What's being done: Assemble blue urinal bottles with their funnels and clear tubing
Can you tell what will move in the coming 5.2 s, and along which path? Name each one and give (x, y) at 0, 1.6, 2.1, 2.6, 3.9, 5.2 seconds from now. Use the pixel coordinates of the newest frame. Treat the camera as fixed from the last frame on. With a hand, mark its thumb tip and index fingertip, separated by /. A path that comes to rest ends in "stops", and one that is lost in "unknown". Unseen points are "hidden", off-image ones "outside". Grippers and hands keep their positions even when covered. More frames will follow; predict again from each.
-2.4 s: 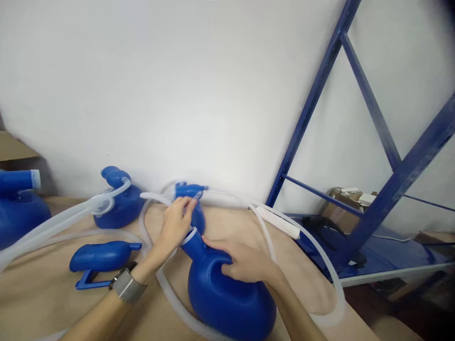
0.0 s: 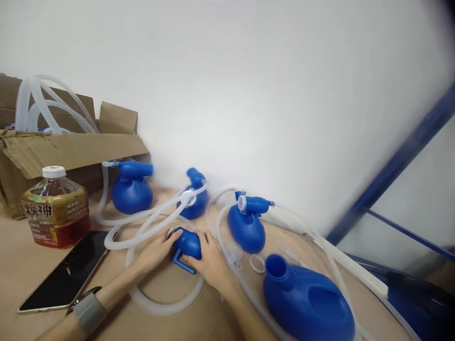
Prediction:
large blue urinal bottle: (307, 301) (307, 301) (307, 301) (307, 301) (312, 311) (306, 306)
blue funnel with handle and lid: (187, 244) (180, 237) (184, 245) (185, 250) stops
white plastic neck ring: (257, 263) hidden hidden hidden (279, 277) (273, 264)
right hand: (185, 259)/(192, 231) (231, 266)/(239, 249) (252, 301)/(238, 270) (261, 328)/(240, 299) (321, 284)/(306, 269) (320, 283)/(307, 269)

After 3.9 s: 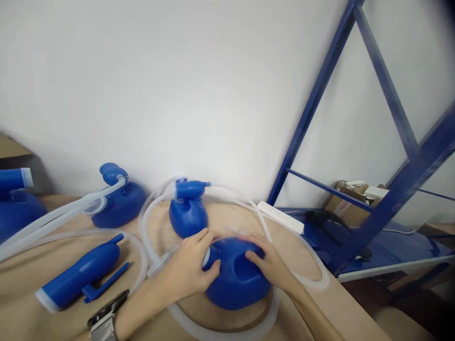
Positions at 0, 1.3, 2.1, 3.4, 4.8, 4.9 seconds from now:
large blue urinal bottle: (238, 274) (233, 272) (234, 271) (201, 274) stops
blue funnel with handle and lid: (82, 275) (82, 275) (100, 263) (141, 257) (148, 266) (148, 267)
white plastic neck ring: (206, 257) (176, 244) stops
left hand: (214, 259)/(221, 239) (179, 265)/(187, 247) (93, 275)/(93, 255) (135, 249)/(150, 245) (154, 257)/(160, 259) (152, 255)/(158, 257)

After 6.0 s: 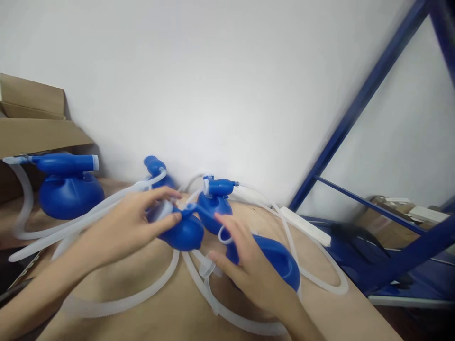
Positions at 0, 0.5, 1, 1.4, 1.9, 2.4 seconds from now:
large blue urinal bottle: (274, 262) (261, 267) (269, 269) stops
blue funnel with handle and lid: (179, 228) (152, 230) (150, 232) (157, 228) (161, 222) (155, 215)
clear tubing with cap: (249, 325) (249, 325) (249, 325) (249, 325) (297, 312) (301, 320)
left hand: (182, 214)/(181, 202) (162, 208)/(159, 207) (161, 208)/(157, 209) (167, 205)/(162, 206) (167, 202)/(163, 201) (160, 197)/(156, 195)
right hand: (213, 250)/(211, 217) (243, 250)/(240, 235) (243, 269)/(234, 240) (212, 335)/(198, 272) (200, 304)/(188, 263) (210, 298)/(182, 262)

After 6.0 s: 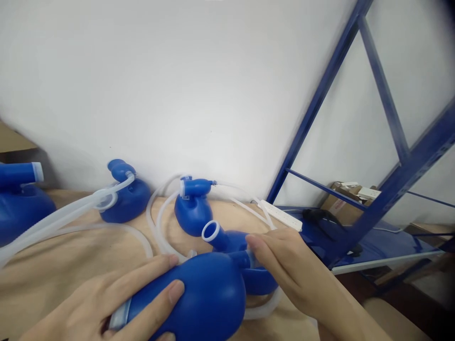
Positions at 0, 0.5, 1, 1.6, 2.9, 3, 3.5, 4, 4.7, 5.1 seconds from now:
blue funnel with handle and lid: hidden hidden hidden (174, 243) (177, 255) (178, 256) (178, 250) (173, 255) (178, 252) (187, 258)
clear tubing with cap: (257, 312) (259, 310) (224, 314) (235, 316) (236, 319) (237, 319) (231, 320) (221, 323) (229, 319) (230, 315)
right hand: (246, 235)/(270, 272) (229, 233)/(254, 273) (249, 231)/(235, 233) (243, 210)/(234, 207) (226, 224)/(220, 230) (226, 224)/(221, 231) (228, 214)/(213, 217) (227, 217)/(215, 229) (215, 222)/(214, 246) (218, 224)/(225, 255)

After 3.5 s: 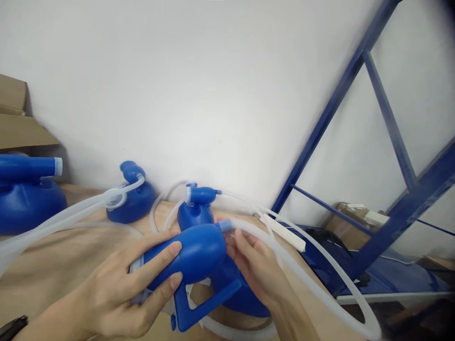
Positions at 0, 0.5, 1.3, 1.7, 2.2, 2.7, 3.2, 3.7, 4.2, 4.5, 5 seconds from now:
large blue urinal bottle: (240, 289) (240, 289) (240, 289) (240, 289) (240, 289) (240, 289) (240, 289) (240, 289) (245, 281) (250, 294) (247, 292)
blue funnel with handle and lid: (188, 256) (182, 260) (188, 258) (192, 264) (184, 256) (193, 259) (193, 255) (191, 251) (209, 259) (244, 252) (251, 256)
clear tubing with cap: (238, 332) (228, 334) (235, 332) (236, 330) (229, 332) (234, 330) (234, 331) (238, 334) (241, 337) stops
left hand: (161, 267)/(178, 251) (162, 267)/(179, 247) (163, 269)/(181, 257) (169, 292)/(184, 292) (166, 276)/(183, 271) (173, 293)/(192, 292) (171, 277)/(189, 271) (163, 259)/(184, 250) (190, 272)/(206, 279) (243, 293)/(243, 286) (211, 297)/(222, 286)
right hand: (237, 225)/(220, 227) (236, 228)/(223, 239) (224, 232)/(220, 257) (226, 234)/(230, 267) (226, 226)/(230, 255) (224, 231)/(236, 252) (225, 228)/(236, 260) (226, 228)/(228, 254) (255, 268)/(253, 249) (253, 276)/(253, 259) (259, 275)/(257, 260)

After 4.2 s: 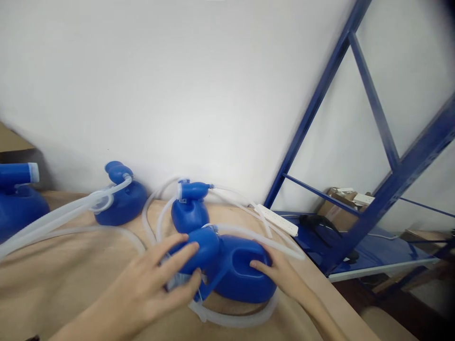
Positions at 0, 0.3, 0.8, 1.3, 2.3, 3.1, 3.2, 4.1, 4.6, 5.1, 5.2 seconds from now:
large blue urinal bottle: (240, 270) (245, 282) (242, 280) (241, 287) (240, 294) (240, 291) (240, 290) (236, 299) stops
blue funnel with handle and lid: (196, 254) (235, 243) (240, 246) (240, 246) (240, 246) (240, 246) (240, 246) (240, 246) (230, 254) (235, 252) (234, 254)
clear tubing with cap: (235, 321) (235, 321) (235, 321) (228, 320) (203, 312) (208, 313) (207, 314) (199, 321) (188, 314) (194, 322) (196, 322)
left hand: (182, 268)/(198, 273) (237, 282)/(238, 275) (206, 289)/(216, 277) (167, 238)/(176, 225) (209, 237)/(209, 227) (212, 238)/(214, 222) (207, 242)/(208, 228) (204, 251)/(204, 229) (214, 229)/(206, 235) (218, 230)/(205, 233) (221, 230)/(204, 233)
right hand: (250, 257)/(248, 238) (248, 264)/(248, 248) (254, 262)/(252, 248) (258, 263)/(253, 249) (259, 270)/(251, 254) (260, 268)/(252, 251) (260, 267)/(252, 246) (254, 272)/(246, 250) (225, 297)/(223, 223) (228, 295)/(227, 227) (228, 300)/(226, 230)

